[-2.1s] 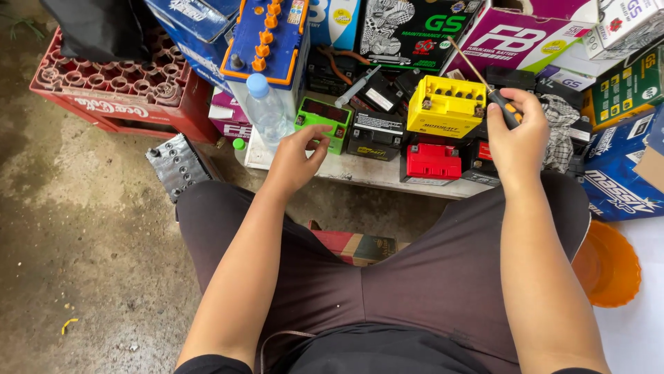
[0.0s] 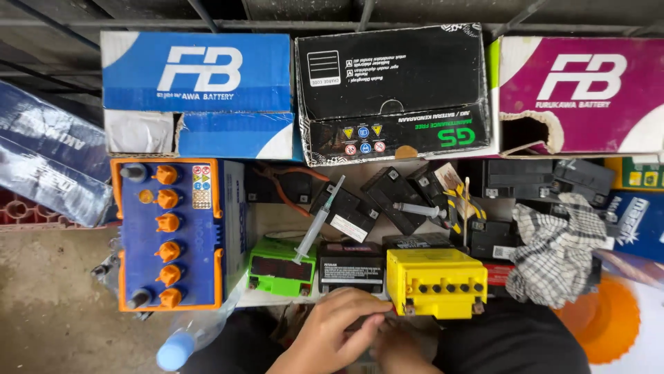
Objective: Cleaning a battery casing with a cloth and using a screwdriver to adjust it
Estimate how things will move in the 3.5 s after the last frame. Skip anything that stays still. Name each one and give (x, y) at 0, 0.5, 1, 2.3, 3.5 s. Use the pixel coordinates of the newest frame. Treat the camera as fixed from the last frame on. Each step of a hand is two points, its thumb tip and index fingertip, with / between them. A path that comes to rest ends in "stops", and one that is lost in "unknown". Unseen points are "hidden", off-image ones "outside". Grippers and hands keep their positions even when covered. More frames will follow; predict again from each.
left hand: (380, 319)/(390, 306) outside outside outside outside/(395, 372)

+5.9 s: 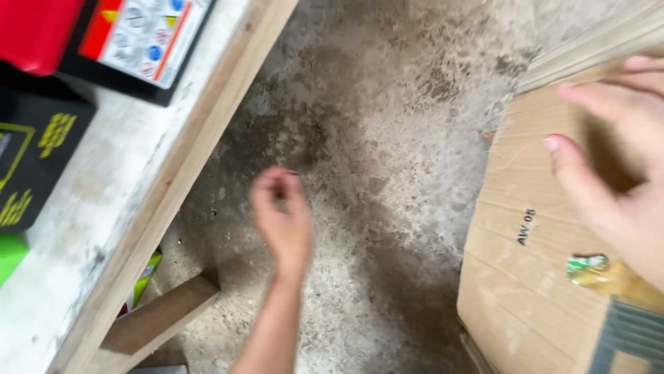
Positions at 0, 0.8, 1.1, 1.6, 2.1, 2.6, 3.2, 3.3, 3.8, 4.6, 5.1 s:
small black battery cap: (292, 172) hidden hidden hidden hidden hidden outside outside outside outside outside

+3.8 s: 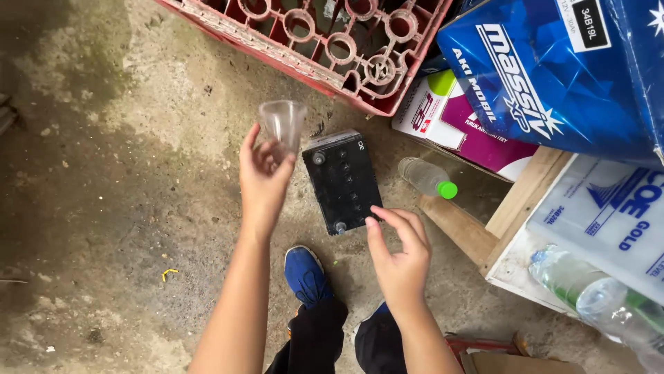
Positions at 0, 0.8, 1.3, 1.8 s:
small black battery cap: (372, 215) (383, 221) outside outside
clear plastic cup: (281, 128) (346, 194) (356, 196) (356, 196)
left hand: (297, 158)/(260, 127) (348, 203)/(324, 168) (395, 357)/(398, 353) outside
right hand: (371, 221)/(373, 210) (383, 226)/(385, 212) outside outside

